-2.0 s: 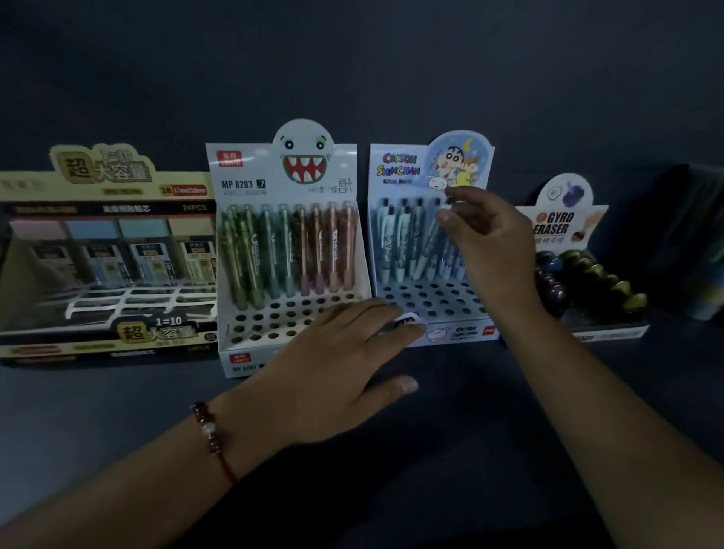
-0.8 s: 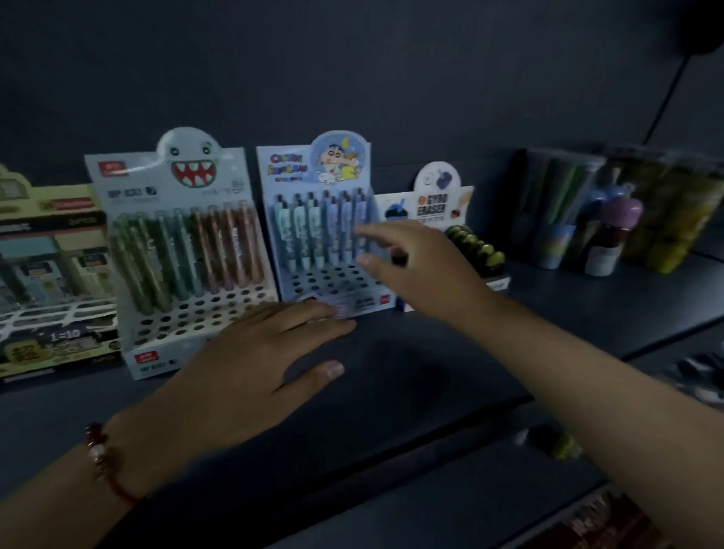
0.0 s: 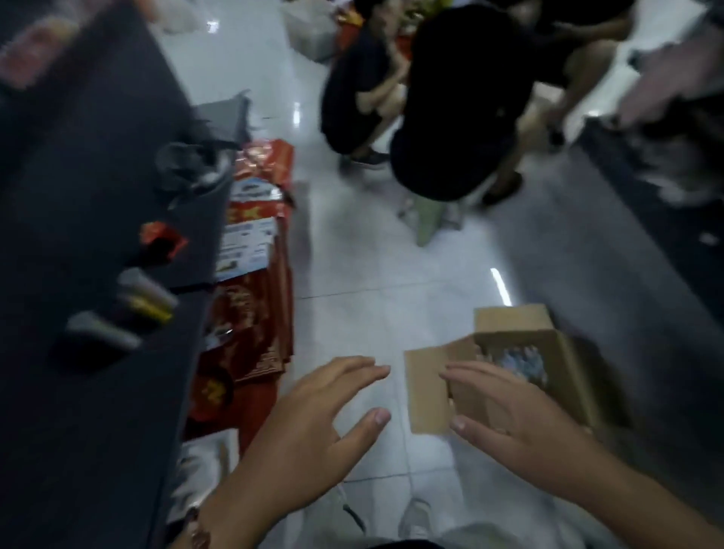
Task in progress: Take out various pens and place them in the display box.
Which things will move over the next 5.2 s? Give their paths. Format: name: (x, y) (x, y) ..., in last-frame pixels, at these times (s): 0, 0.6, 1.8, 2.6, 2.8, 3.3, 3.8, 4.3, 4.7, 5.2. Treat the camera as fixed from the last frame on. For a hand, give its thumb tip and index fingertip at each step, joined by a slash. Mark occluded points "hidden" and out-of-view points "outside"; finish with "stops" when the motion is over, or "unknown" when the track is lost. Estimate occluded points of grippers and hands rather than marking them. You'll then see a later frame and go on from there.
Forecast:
blue cartoon pen: hidden hidden (522, 390) (539, 374) (562, 344) (707, 152) (614, 149) (210, 336) hidden hidden
translucent green pen: hidden hidden (512, 371) (521, 366) (546, 340) (660, 180) (570, 142) hidden hidden hidden
blue cartoon pen: hidden hidden (508, 361) (519, 360) (540, 338) (651, 179) (553, 145) (107, 490) hidden hidden
left hand: (389, 418)/(401, 374) (538, 320)/(544, 313) (513, 372)/(507, 375) (523, 362)/(528, 365) (546, 336)/(549, 348) (666, 175)/(678, 182) (588, 147)/(554, 160) (94, 529)/(99, 445) unknown
right hand: (450, 424)/(434, 377) (581, 354)/(586, 332) (521, 385)/(524, 388) (538, 372)/(537, 374) (559, 348)/(558, 347) (675, 158)/(663, 164) (614, 166)/(607, 154) (242, 343)/(207, 353) unknown

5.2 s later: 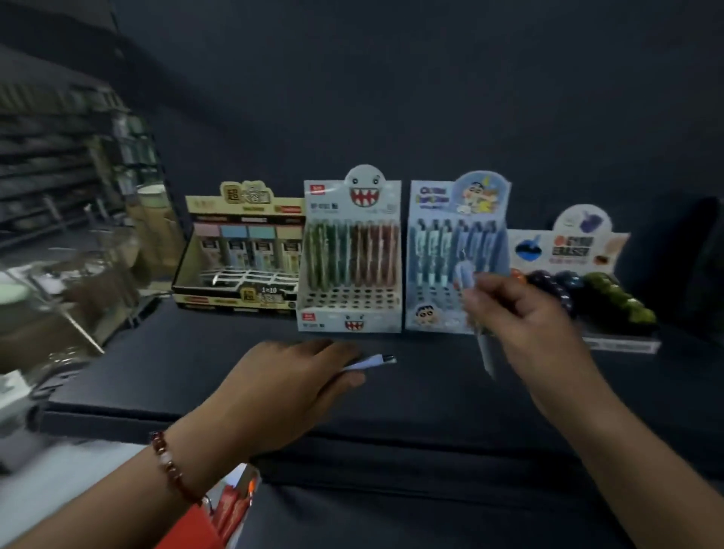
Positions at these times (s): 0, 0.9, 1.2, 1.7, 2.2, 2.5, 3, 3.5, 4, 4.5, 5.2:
blue cartoon pen: (476, 315) (475, 247) (471, 257) (461, 253) (461, 253) (461, 253) hidden hidden hidden hidden hidden
translucent green pen: hidden hidden hidden (420, 277) (448, 288) (470, 302) (443, 277) (335, 247) (329, 255) (335, 256) (335, 256)
blue cartoon pen: (363, 364) (420, 296) (417, 297) (406, 279) (405, 279) (413, 290) (373, 315) (306, 306) (308, 305) (293, 292) (316, 296)
left hand: (360, 371)/(363, 355) (418, 295)/(427, 290) (419, 296)/(429, 293) (412, 282)/(411, 298) (407, 281)/(413, 291) (413, 289)/(412, 309) (375, 312)/(387, 306) (305, 304)/(318, 299) (305, 302)/(320, 299) (295, 295)/(309, 288) (304, 310)/(313, 303)
right hand: (466, 290)/(458, 291) (472, 236)/(480, 227) (460, 253)/(471, 243) (428, 286)/(424, 282) (473, 263)/(470, 271) (479, 258)/(478, 267) (442, 229)/(445, 243) (335, 223)/(346, 217) (322, 249)/(334, 238) (334, 252)/(340, 239) (336, 288)/(331, 283)

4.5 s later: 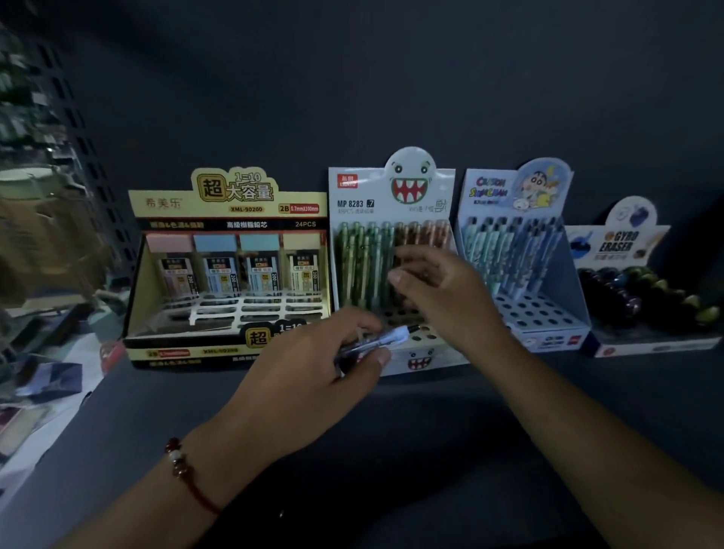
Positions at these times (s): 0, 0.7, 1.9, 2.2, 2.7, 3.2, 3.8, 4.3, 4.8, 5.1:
blue cartoon pen: (374, 343) (409, 345) (564, 253) (565, 254) (544, 266) hidden hidden hidden hidden hidden
left hand: (391, 352)/(389, 332) (402, 371)/(404, 355) (524, 385)/(525, 348) (525, 384)/(526, 351) (528, 386)/(526, 355) (609, 456)/(633, 400) unknown
right hand: (391, 270)/(390, 250) (439, 331)/(422, 322) (577, 223)/(577, 230) (574, 227)/(573, 225) (543, 246)/(543, 247) (680, 366)/(662, 336) unknown

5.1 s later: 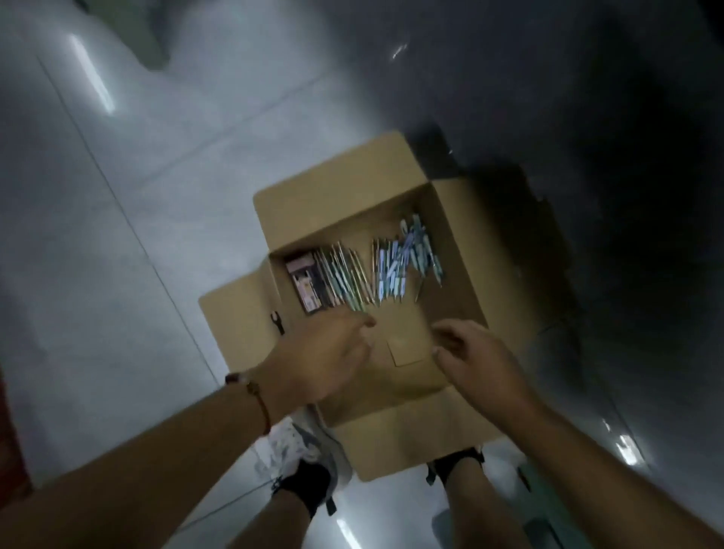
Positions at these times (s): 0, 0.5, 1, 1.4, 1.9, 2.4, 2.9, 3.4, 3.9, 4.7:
blue cartoon pen: hidden (397, 259) (396, 275) (393, 288) hidden hidden hidden hidden hidden hidden
blue cartoon pen: hidden hidden (376, 267) (367, 321) hidden hidden hidden hidden hidden hidden
blue cartoon pen: hidden hidden (380, 254) (403, 261) hidden hidden hidden hidden hidden hidden
left hand: (372, 337)/(377, 317) (389, 275)/(375, 274) (379, 283)/(375, 292) (376, 323)/(379, 337) unknown
right hand: (433, 352)/(426, 329) (395, 279)/(399, 284) (388, 285)/(386, 288) (391, 278)/(373, 281) unknown

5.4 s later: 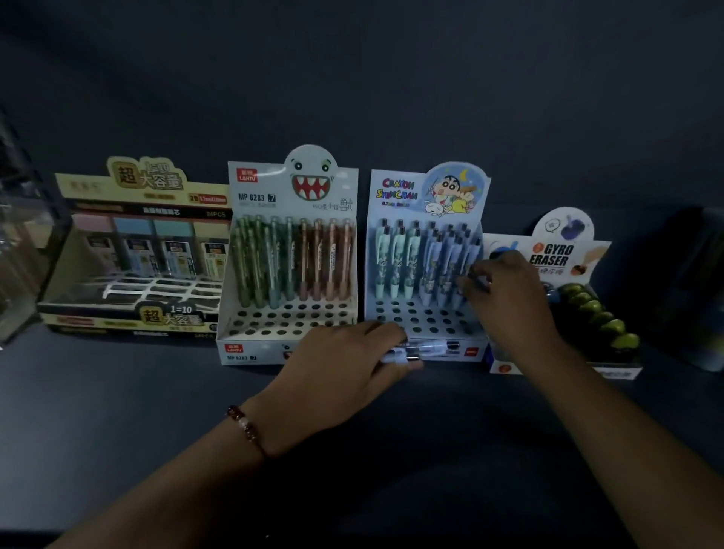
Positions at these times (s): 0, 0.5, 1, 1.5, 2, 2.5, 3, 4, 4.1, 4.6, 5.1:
blue cartoon pen: (465, 272) (433, 281) (433, 281) hidden hidden hidden hidden hidden hidden hidden hidden
blue cartoon pen: (417, 350) (403, 329) (401, 336) (465, 289) (459, 278) (439, 283) (431, 281) (425, 272) (425, 272) (425, 272) hidden
mint cartoon pen: hidden hidden hidden (384, 333) (376, 317) (381, 315) (387, 316) (398, 315) (402, 317) (432, 305) (402, 257)
blue cartoon pen: (395, 357) (384, 336) (384, 347) (373, 340) (364, 326) (368, 325) (371, 326) (375, 324) (377, 327) (370, 317) (318, 327)
left hand: (408, 360)/(399, 344) (398, 336)/(381, 333) (408, 353)/(386, 362) (404, 341)/(377, 357) (389, 328)/(371, 327) (390, 328)/(376, 331) (393, 329)/(378, 333) (396, 329)/(397, 328) (400, 332)/(400, 332) (393, 323)/(387, 332) (331, 335)/(327, 330)
right hand: (460, 278)/(471, 286) (441, 274)/(435, 260) (415, 343)/(402, 322) (518, 246)/(504, 250) (482, 248)/(478, 232) (443, 270)/(455, 256) (430, 277)/(434, 271) (406, 324)/(390, 303) (407, 326)/(392, 307) (454, 294)/(447, 292) (419, 210)/(429, 219)

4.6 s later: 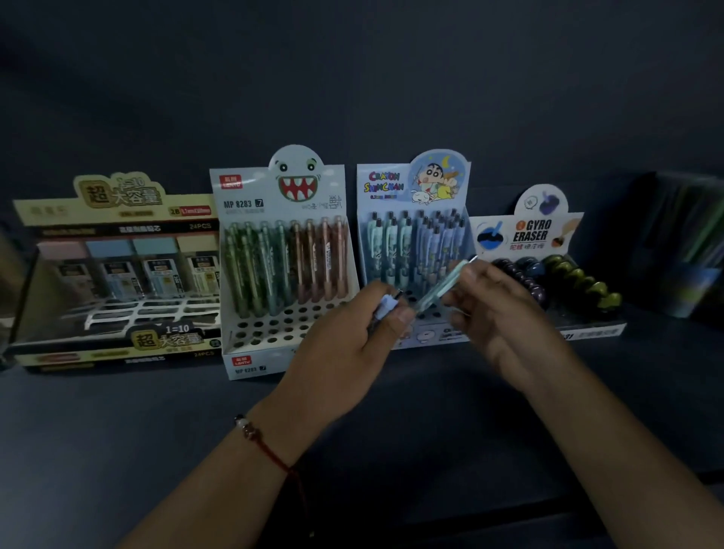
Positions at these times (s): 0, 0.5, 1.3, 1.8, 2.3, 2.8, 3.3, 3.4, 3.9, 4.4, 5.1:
mint cartoon pen: (442, 288) (406, 246) (381, 261) (374, 262) (374, 262) (374, 262) (374, 262) (374, 262) (374, 262) (374, 262) hidden
blue cartoon pen: (384, 308) (334, 325) (334, 325) (330, 323) (353, 327) (437, 243) (404, 259) (400, 258) (395, 257) (393, 258) hidden
left hand: (409, 310)/(401, 320) (347, 331)/(343, 326) (355, 341)/(334, 347) (362, 344)/(328, 346) (379, 352)/(361, 337) (378, 357)/(384, 316) (386, 370)/(393, 315) (386, 371)/(393, 317) (381, 365)/(391, 318) (380, 366)/(389, 321) outside
right hand: (461, 275)/(454, 273) (417, 198)/(426, 206) (373, 238)/(389, 241) (371, 243)/(389, 223) (368, 316)/(362, 307) (471, 205)/(464, 198) (413, 230)/(411, 221) (405, 231)/(406, 222) (393, 238)/(406, 236) (393, 236)/(402, 241) outside

